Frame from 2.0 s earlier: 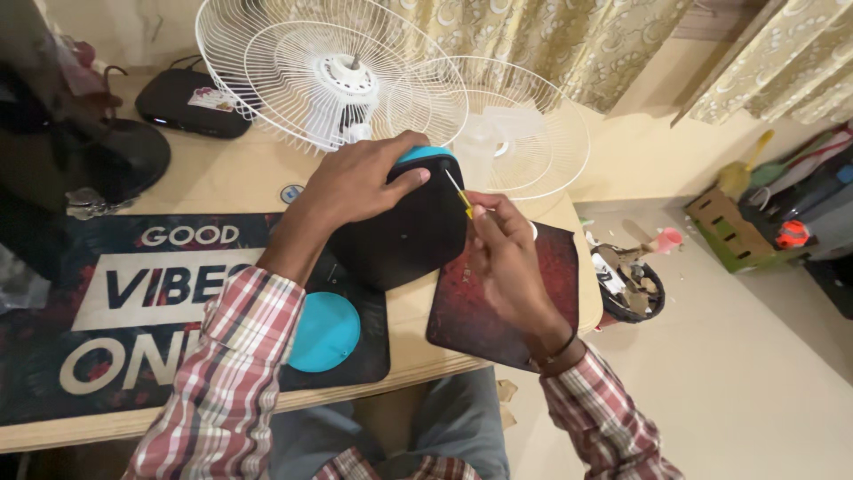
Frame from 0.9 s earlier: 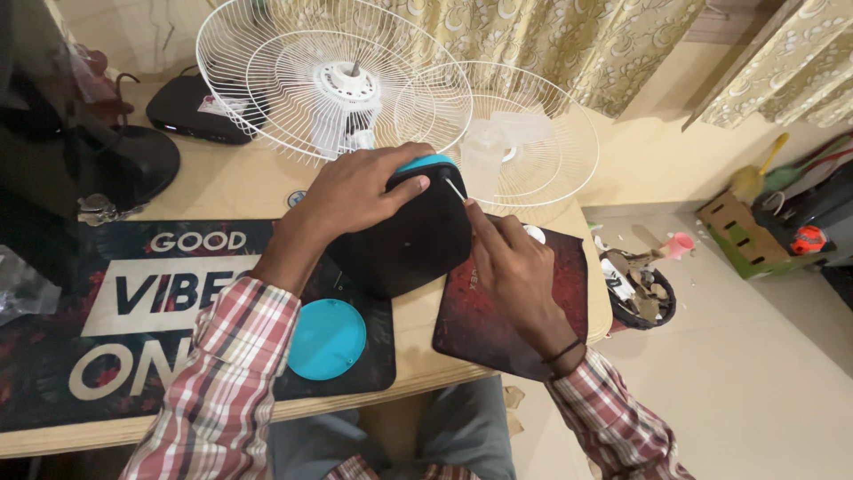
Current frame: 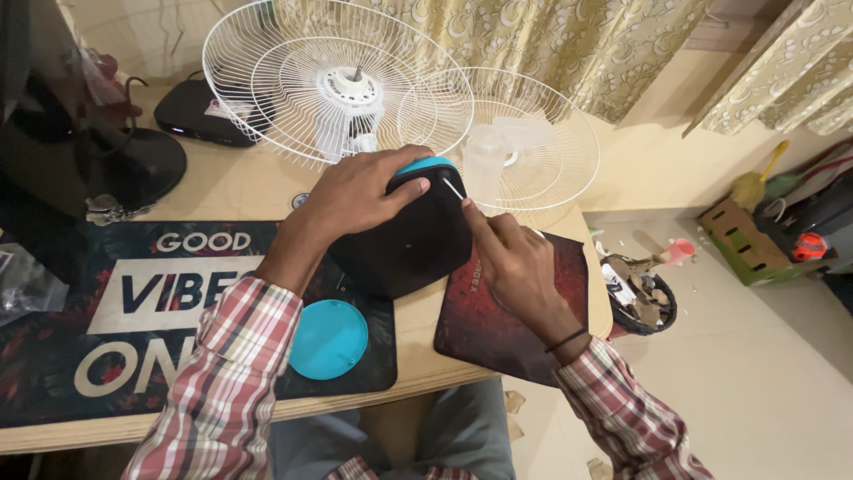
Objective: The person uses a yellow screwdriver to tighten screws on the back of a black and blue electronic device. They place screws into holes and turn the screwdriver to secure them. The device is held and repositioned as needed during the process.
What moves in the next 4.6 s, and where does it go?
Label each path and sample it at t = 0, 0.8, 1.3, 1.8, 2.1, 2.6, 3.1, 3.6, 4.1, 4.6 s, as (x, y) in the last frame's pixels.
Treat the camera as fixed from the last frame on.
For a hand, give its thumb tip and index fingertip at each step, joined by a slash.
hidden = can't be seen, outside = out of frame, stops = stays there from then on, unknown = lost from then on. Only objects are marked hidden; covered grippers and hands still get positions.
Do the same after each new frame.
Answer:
yellow screwdriver: (469, 208) (467, 220) (486, 226) (501, 234) (493, 231) (525, 248) (510, 264) (488, 266) (489, 266) (489, 243)
left hand: (426, 187)/(428, 154) (428, 184)/(430, 150) (434, 184)/(433, 153) (434, 187)/(425, 159) (434, 183)/(422, 159) (437, 184)/(422, 163) (445, 187)/(430, 166) (444, 185)/(430, 166) (437, 185)/(427, 162) (436, 183)/(424, 161)
right hand: (480, 235)/(467, 201) (479, 220)/(467, 209) (487, 238)/(494, 226) (506, 244)/(508, 227) (498, 243)/(499, 224) (532, 258)/(525, 242) (512, 275)/(512, 262) (489, 278)/(492, 266) (491, 274)/(493, 258) (502, 249)/(483, 241)

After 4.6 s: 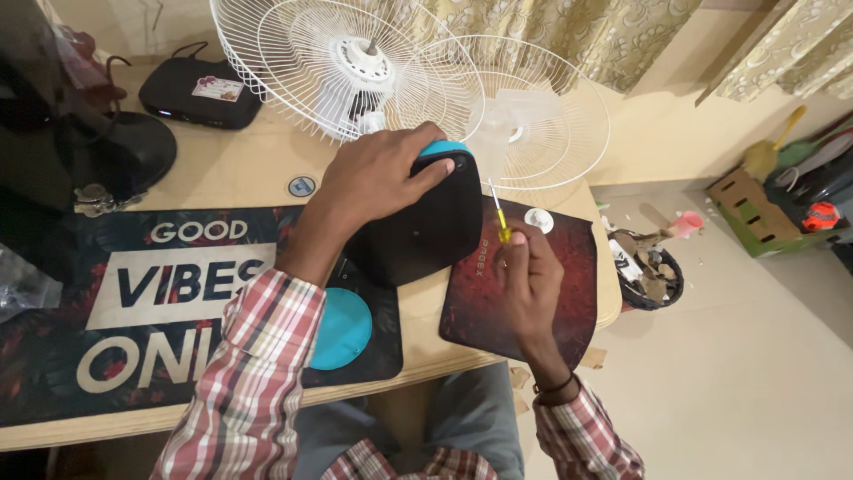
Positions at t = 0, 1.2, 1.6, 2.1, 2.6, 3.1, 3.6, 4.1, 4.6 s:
yellow screwdriver: (504, 228) (492, 224) (488, 215) (488, 211) (490, 206) (490, 208) (481, 204) (483, 204) (490, 204)
left hand: (449, 166)/(436, 142) (451, 177)/(432, 138) (450, 178)/(423, 144) stops
right hand: (518, 235)/(498, 226) (507, 244)/(503, 236) (504, 233)/(503, 227) (496, 225)/(506, 218) (498, 225)/(503, 205) (504, 231)/(491, 213) (477, 229)/(485, 206) (483, 221)/(492, 207) (504, 212)/(503, 222)

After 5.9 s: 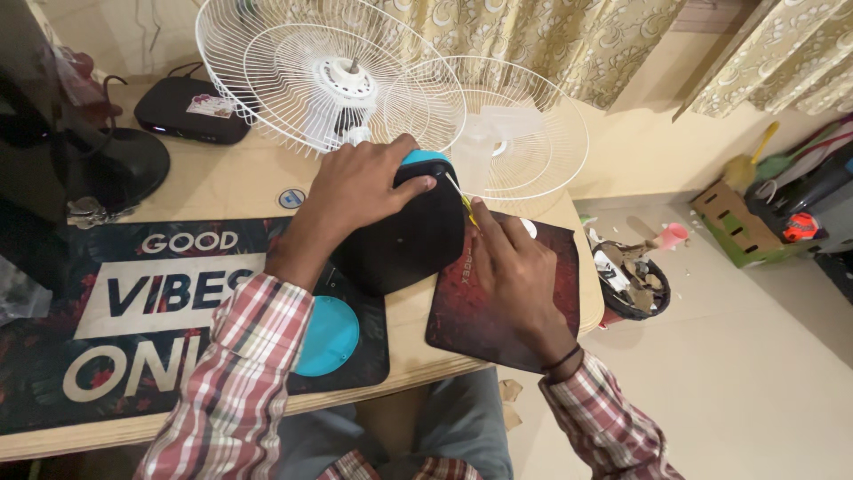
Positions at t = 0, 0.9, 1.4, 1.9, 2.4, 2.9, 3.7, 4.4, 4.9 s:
yellow screwdriver: (469, 212) (463, 206) (462, 202) (459, 201) (464, 212) (465, 219) (463, 208) (451, 196) (455, 191)
left hand: (432, 184)/(405, 153) (434, 186)/(406, 155) (435, 185)/(410, 151) (437, 183)/(406, 155) (434, 182)/(408, 157) (436, 184)/(409, 158) (434, 183)/(424, 150) (427, 176)/(428, 147) (424, 182)/(423, 141)
right hand: (478, 235)/(476, 200) (474, 231)/(468, 197) (467, 228)/(467, 197) (463, 224)/(465, 195) (472, 209)/(448, 209) (479, 216)/(451, 214) (467, 223)/(465, 194) (457, 223)/(457, 192) (476, 228)/(465, 184)

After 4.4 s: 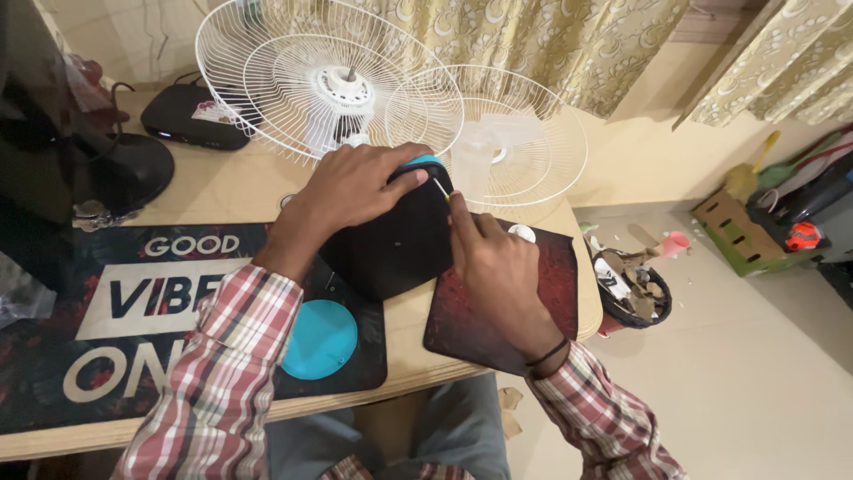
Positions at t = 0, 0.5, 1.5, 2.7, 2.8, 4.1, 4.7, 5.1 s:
yellow screwdriver: (449, 199) (454, 193) (451, 206) (484, 275) (484, 275) (470, 211) (460, 202) (452, 194)
left hand: (426, 178)/(427, 151) (423, 185)/(423, 144) (419, 183)/(414, 145) (422, 187)/(392, 154) (425, 187)/(397, 152) (436, 186)/(407, 160) stops
right hand: (455, 225)/(455, 194) (474, 231)/(463, 187) (460, 200)/(434, 203) (493, 278)/(472, 281) (492, 280)/(471, 282) (477, 225)/(469, 192) (471, 223)/(461, 192) (463, 225)/(457, 190)

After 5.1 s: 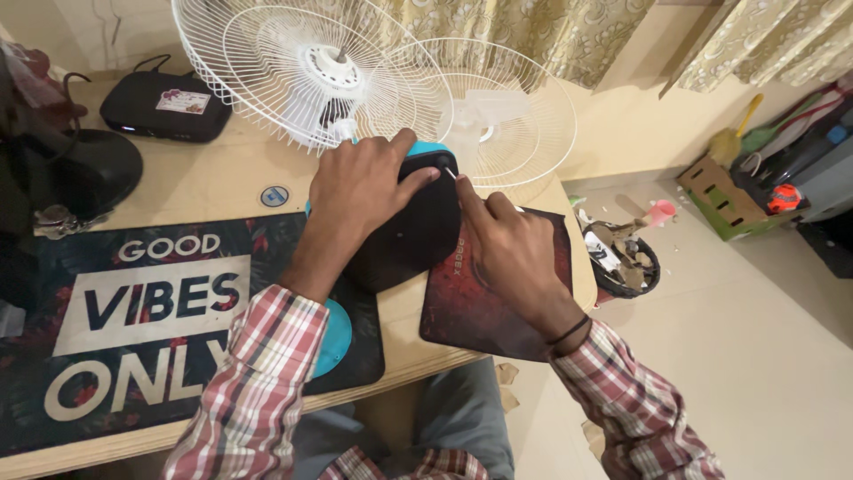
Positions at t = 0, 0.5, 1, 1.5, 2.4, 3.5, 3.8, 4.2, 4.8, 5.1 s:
yellow screwdriver: (457, 183) (466, 188) (465, 208) (476, 230) (520, 289) (514, 238) (498, 225) (503, 229) stops
left hand: (436, 173)/(400, 148) (442, 173)/(407, 145) (439, 175)/(405, 148) (443, 178)/(406, 150) (430, 179)/(409, 133) (484, 281)/(478, 256) (485, 275)/(482, 251) (493, 253)/(493, 232) (486, 249)/(495, 228) (486, 245)/(491, 224)
right hand: (469, 214)/(462, 179) (474, 197)/(468, 181) (475, 197)/(451, 191) (484, 236)/(464, 225) (523, 302)/(521, 286) (517, 243)/(523, 236) (505, 230)/(512, 225) (521, 222)/(524, 221) (532, 223)/(533, 220) (502, 241)/(502, 229)

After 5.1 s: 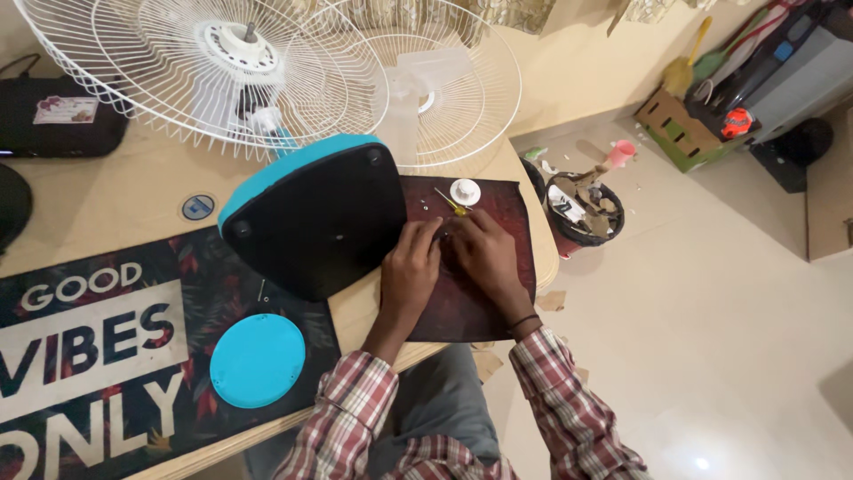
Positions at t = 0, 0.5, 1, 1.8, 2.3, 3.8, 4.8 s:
small black rubber foot: hidden hidden hidden (350, 273) hidden (358, 308) (356, 300)
small silver screw: hidden hidden hidden hidden hidden (371, 306) (427, 289)
left hand: (435, 242)/(438, 219) (435, 239)/(428, 224) (430, 240)/(419, 228) (358, 281)/(346, 263) (245, 285)/(217, 275) (347, 315)/(346, 291) (358, 314)/(345, 289)
right hand: (454, 234)/(452, 221) (448, 242)/(444, 233) (444, 245)/(442, 239) (439, 249)/(449, 240) (452, 241)/(456, 240) (384, 308)/(377, 301) (438, 295)/(434, 286)

